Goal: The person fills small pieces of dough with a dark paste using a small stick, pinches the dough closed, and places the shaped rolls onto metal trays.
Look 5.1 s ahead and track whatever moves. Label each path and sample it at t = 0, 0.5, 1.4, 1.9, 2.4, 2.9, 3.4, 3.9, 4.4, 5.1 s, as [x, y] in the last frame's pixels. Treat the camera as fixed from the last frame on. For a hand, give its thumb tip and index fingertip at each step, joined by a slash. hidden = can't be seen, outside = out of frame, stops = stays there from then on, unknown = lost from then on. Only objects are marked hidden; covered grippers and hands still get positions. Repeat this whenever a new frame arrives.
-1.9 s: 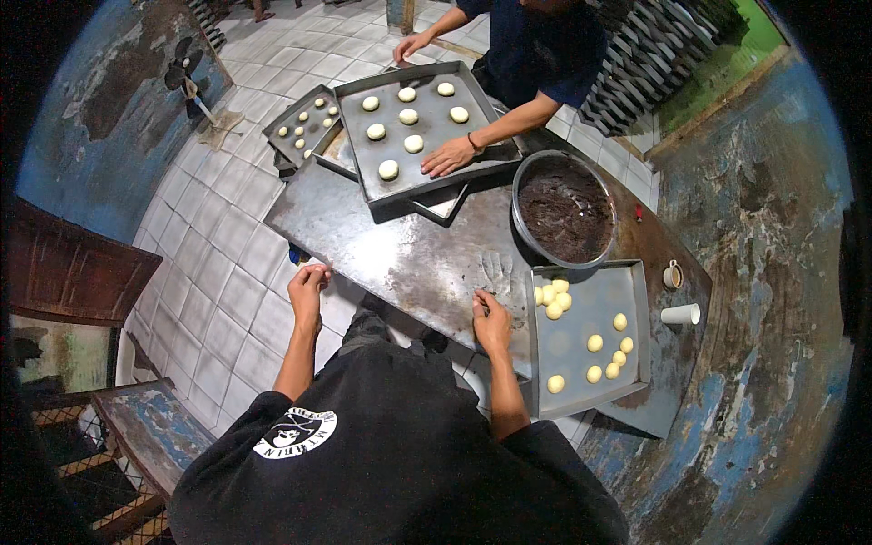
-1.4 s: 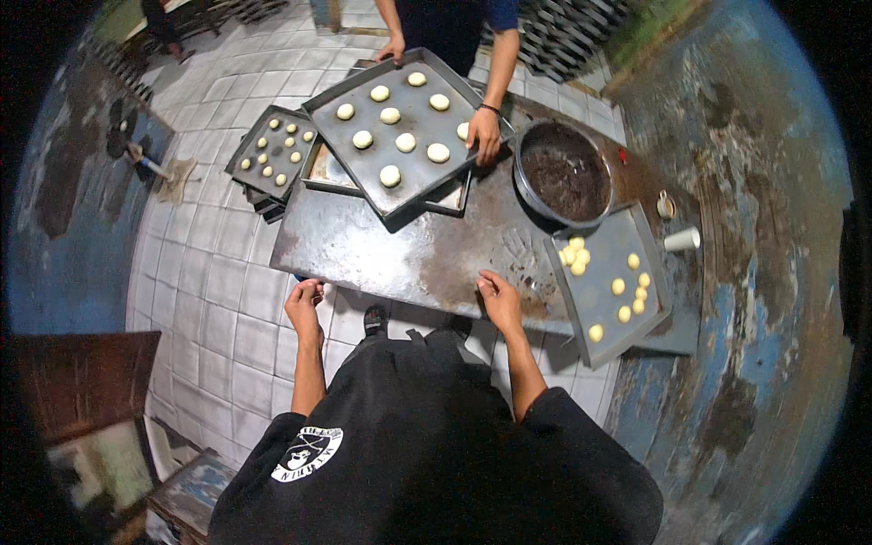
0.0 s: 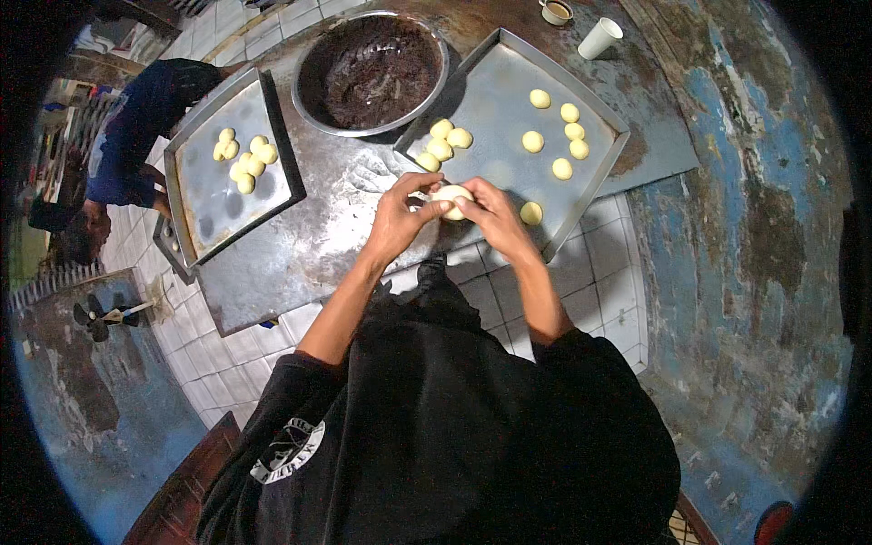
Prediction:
pale dough ball: [451, 202] [371, 226] [285, 191] [334, 187] [339, 224] [337, 232] [243, 264] [237, 267] [292, 247] [320, 237]
small metal spoon: hidden hidden [361, 125] [376, 206] [404, 214] hidden hidden hidden hidden hidden
left hand: [445, 201]/[437, 183] [347, 212]/[369, 208] [264, 183]/[277, 175] [310, 175]/[324, 167] [301, 210]/[324, 201] [324, 237]/[327, 216] [230, 256]/[229, 243] [222, 249]/[233, 236] [264, 234]/[282, 224] [297, 225]/[311, 206]
right hand: [456, 201]/[457, 196] [406, 206]/[409, 210] [362, 120]/[365, 113] [385, 213]/[393, 210] [419, 221]/[421, 220] [357, 248]/[328, 206] [254, 279]/[248, 257] [232, 275]/[233, 260] [295, 239]/[294, 218] [324, 229]/[326, 221]

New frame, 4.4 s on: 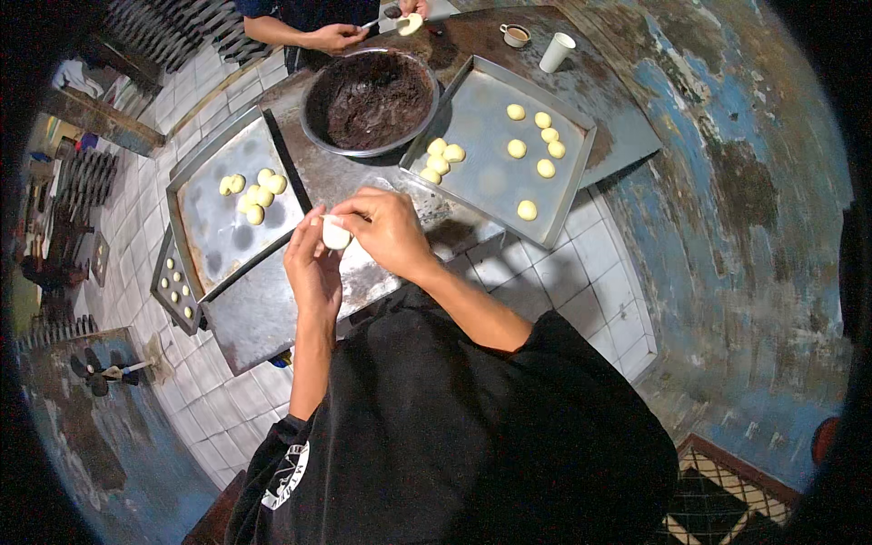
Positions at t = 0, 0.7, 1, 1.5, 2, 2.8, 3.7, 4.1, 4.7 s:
pale dough ball: [335, 233] [362, 224] [366, 240] [361, 263] [345, 275] [338, 287] [347, 227] [276, 245] [229, 282]
left hand: [307, 221]/[323, 214] [342, 211]/[350, 197] [343, 231]/[352, 225] [341, 251]/[353, 247] [327, 265]/[336, 260] [318, 278]/[330, 274] [328, 222]/[338, 215] [261, 242]/[270, 236] [211, 305]/[208, 295]
right hand: [340, 223]/[339, 204] [368, 213]/[369, 208] [425, 198]/[415, 188] [523, 143]/[537, 117] [518, 167]/[526, 144] [460, 178]/[452, 156] [346, 222]/[344, 216] [275, 251]/[271, 240] [228, 285]/[224, 279]

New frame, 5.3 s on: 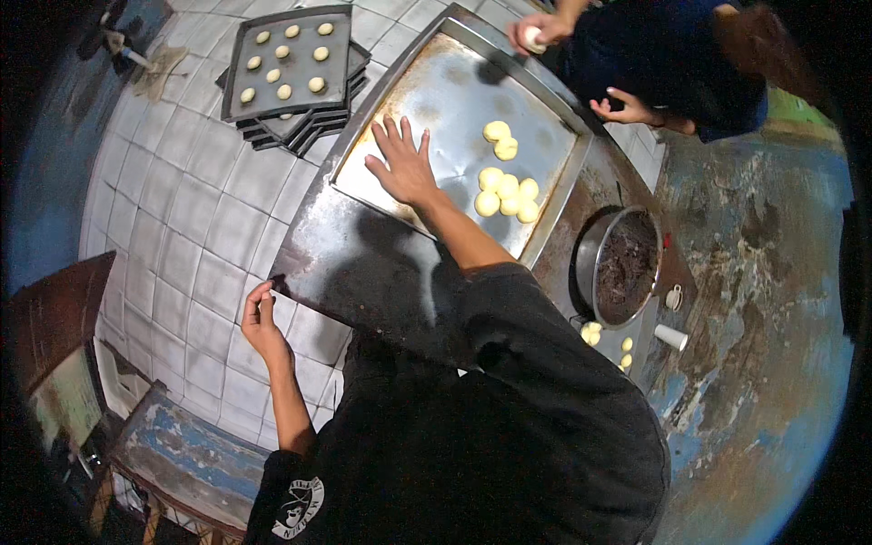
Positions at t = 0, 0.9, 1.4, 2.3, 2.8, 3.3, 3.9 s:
pale dough ball: [404, 208] [402, 170] stops
pale dough ball: hidden [516, 319] [515, 346] [529, 340] [561, 343] [554, 350] [561, 358]
small metal spoon: hidden hidden [528, 357] [605, 321] [570, 369] [555, 362] hidden
left hand: [264, 293]/[268, 284] [538, 328]/[533, 321] [541, 337]/[540, 339] [544, 337]/[553, 334] [578, 342]/[591, 342] [573, 350]/[585, 351] [565, 386]/[581, 361]
right hand: [368, 159]/[378, 125] [556, 325]/[545, 321] [538, 355]/[540, 350] [609, 331]/[611, 330] [570, 377]/[568, 381] [555, 370]/[550, 375] [573, 395]/[594, 369]

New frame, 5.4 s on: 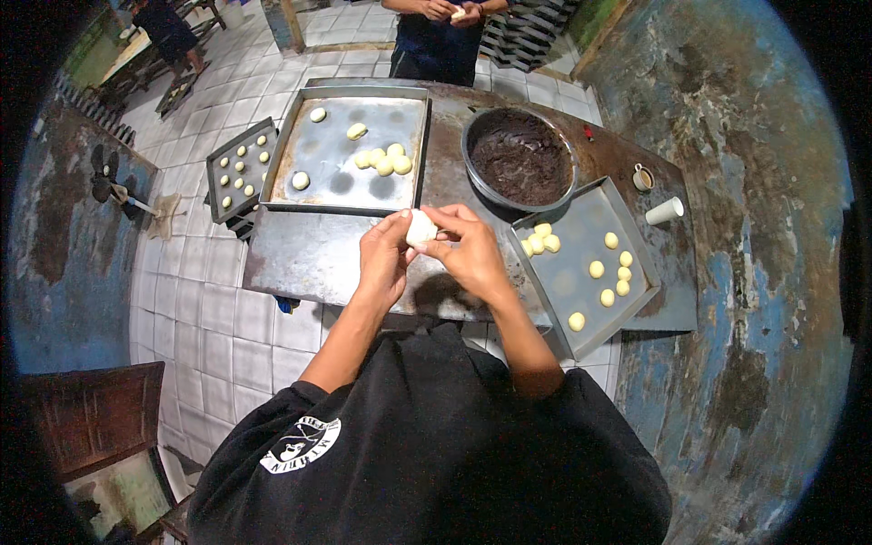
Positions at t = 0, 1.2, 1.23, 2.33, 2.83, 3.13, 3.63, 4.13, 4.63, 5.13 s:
pale dough ball: [421, 229] [354, 232] [349, 228] [332, 183] stops
pale dough ball: [356, 131] [356, 131] [356, 131] [374, 130] [452, 248] [476, 282] [430, 269] [430, 228] [451, 208] [481, 219]
small metal spoon: hidden hidden hidden hidden hidden hidden [518, 233] [501, 203] [494, 188] [493, 271]
left hand: [405, 213]/[418, 212] [343, 224]/[355, 215] [326, 231]/[337, 222] [265, 239]/[269, 237] [448, 245]/[451, 245] [461, 261]/[474, 268] [410, 247]/[426, 256] [407, 216]/[423, 219] [430, 195]/[443, 199] [455, 201]/[470, 201]
right hand: [424, 236]/[423, 217] [352, 239]/[346, 235] [347, 227]/[343, 219] [370, 133]/[373, 135] [462, 226]/[455, 243] [489, 281]/[486, 286] [522, 248]/[525, 244] [509, 199]/[507, 199] [504, 192]/[503, 192] [497, 281]/[498, 282]

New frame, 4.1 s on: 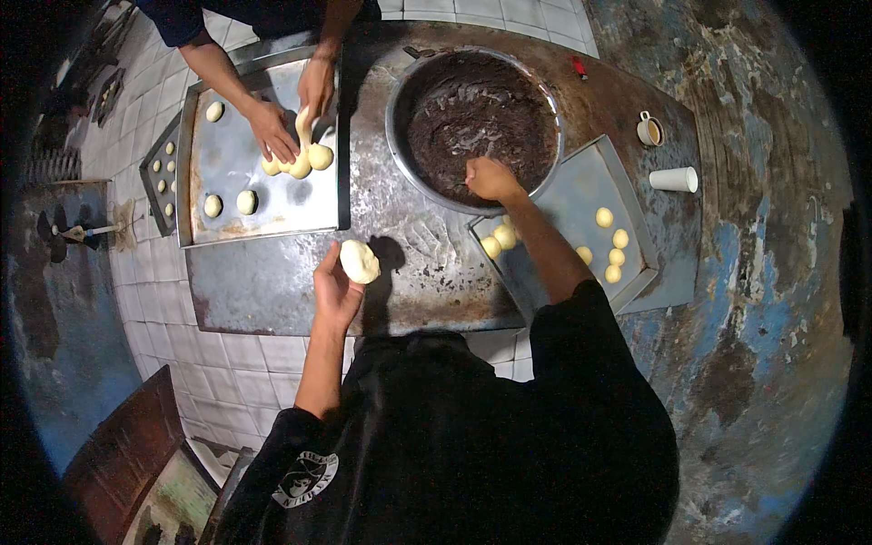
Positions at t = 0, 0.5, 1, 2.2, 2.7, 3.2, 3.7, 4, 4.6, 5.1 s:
pale dough ball: [360, 260] [375, 250] [416, 275] [194, 349] [174, 343] [219, 354] [274, 347] [248, 312] [207, 161] [210, 158]
small metal spoon: [461, 181] [438, 196] [450, 283] hidden hidden hidden hidden hidden hidden hidden
left hand: [331, 243]/[351, 242] [347, 229]/[366, 227] [376, 245]/[398, 240] [177, 331]/[186, 314] [165, 318]/[172, 305] [206, 332]/[218, 316] [254, 321]/[267, 316] [228, 297]/[247, 296] [182, 303]/[184, 296] [170, 304]/[174, 299]
right hand: [470, 176]/[469, 175] [452, 200]/[452, 199] [456, 296]/[458, 294] [212, 330]/[205, 318] [184, 341]/[176, 324] [230, 357]/[219, 341] [278, 352]/[273, 336] [254, 304]/[252, 285] [216, 170]/[208, 152] [224, 141]/[226, 127]

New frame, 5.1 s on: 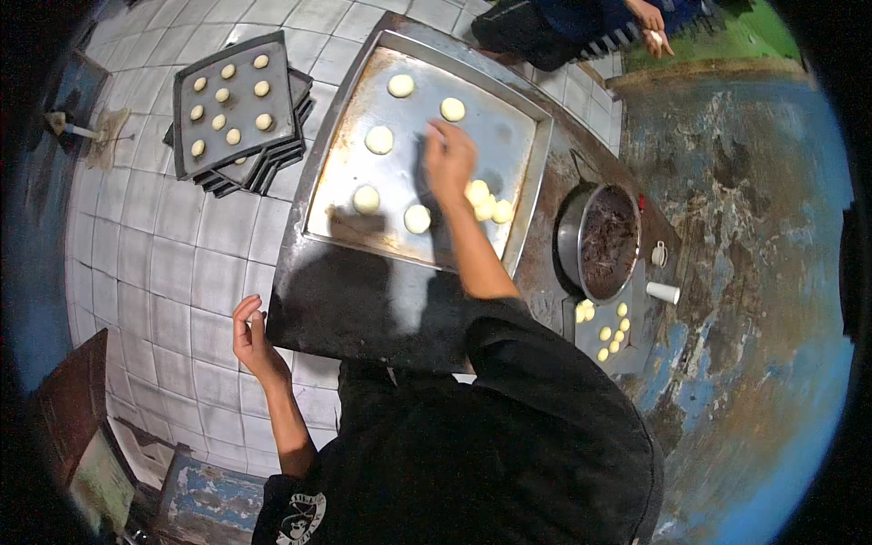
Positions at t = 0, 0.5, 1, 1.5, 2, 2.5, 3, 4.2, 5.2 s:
pale dough ball: [503, 211] [508, 229] [551, 342] [521, 351] [512, 327] [553, 311] [579, 335] [511, 480] [575, 433]
small metal spoon: hidden hidden hidden [535, 336] [575, 253] [590, 292] [534, 332] hidden hidden
left hand: [255, 309]/[259, 301] [447, 274]/[448, 266] [556, 339]/[552, 334] [521, 330]/[523, 331] [504, 305]/[510, 309] [549, 297]/[554, 292] [568, 319]/[586, 320] [501, 499]/[530, 473] [577, 421]/[580, 416]
right hand: [426, 138]/[431, 123] [519, 237]/[517, 232] [570, 325]/[550, 332] [540, 343]/[544, 338] [581, 260]/[580, 254] [595, 301]/[595, 299] [540, 336]/[537, 333] [519, 470]/[520, 459] [579, 440]/[588, 429]

